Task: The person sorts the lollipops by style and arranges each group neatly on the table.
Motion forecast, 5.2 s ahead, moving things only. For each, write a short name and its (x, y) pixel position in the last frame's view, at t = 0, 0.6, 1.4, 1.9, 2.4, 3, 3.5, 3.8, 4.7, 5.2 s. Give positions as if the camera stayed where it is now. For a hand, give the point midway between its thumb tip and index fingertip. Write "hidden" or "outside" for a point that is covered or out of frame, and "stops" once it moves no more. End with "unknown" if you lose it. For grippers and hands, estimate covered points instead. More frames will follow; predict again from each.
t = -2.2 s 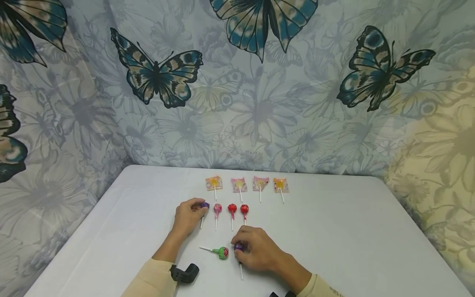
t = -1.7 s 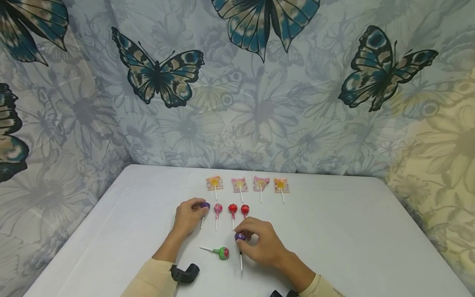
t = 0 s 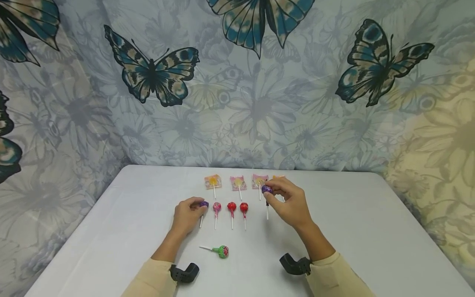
purple round lollipop: (266, 194) (262, 193) (260, 199) (259, 201) (259, 205) (258, 208) stops
right hand: (272, 191) (268, 189) (265, 195) (265, 197) (264, 202) (263, 205) stops

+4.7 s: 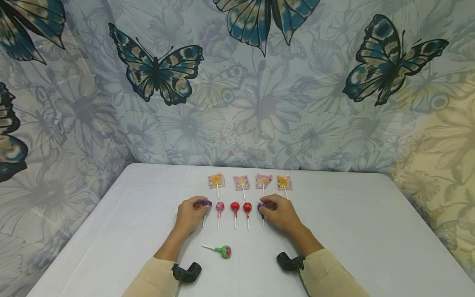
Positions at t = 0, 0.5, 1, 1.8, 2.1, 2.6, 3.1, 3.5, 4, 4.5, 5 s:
right hand: (267, 206) (266, 207) (267, 206) (269, 199) (266, 207) (250, 226) (237, 241) (234, 247) (230, 254) (231, 255) (231, 259)

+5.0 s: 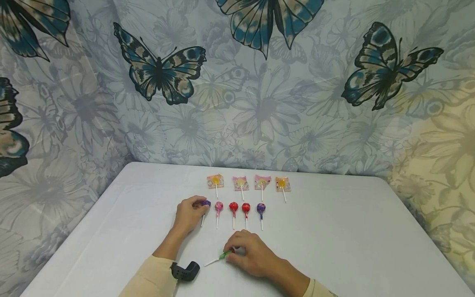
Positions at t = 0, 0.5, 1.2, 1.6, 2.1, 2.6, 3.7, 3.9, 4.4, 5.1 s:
green round lollipop: (224, 255) (226, 256) (231, 252) (235, 241) (246, 224) (264, 206) (278, 202) (277, 204) (276, 207) (275, 210)
right hand: (230, 258) (231, 256) (233, 252) (238, 238) (250, 222) (269, 204) (283, 198) (283, 199) (282, 203) (281, 206)

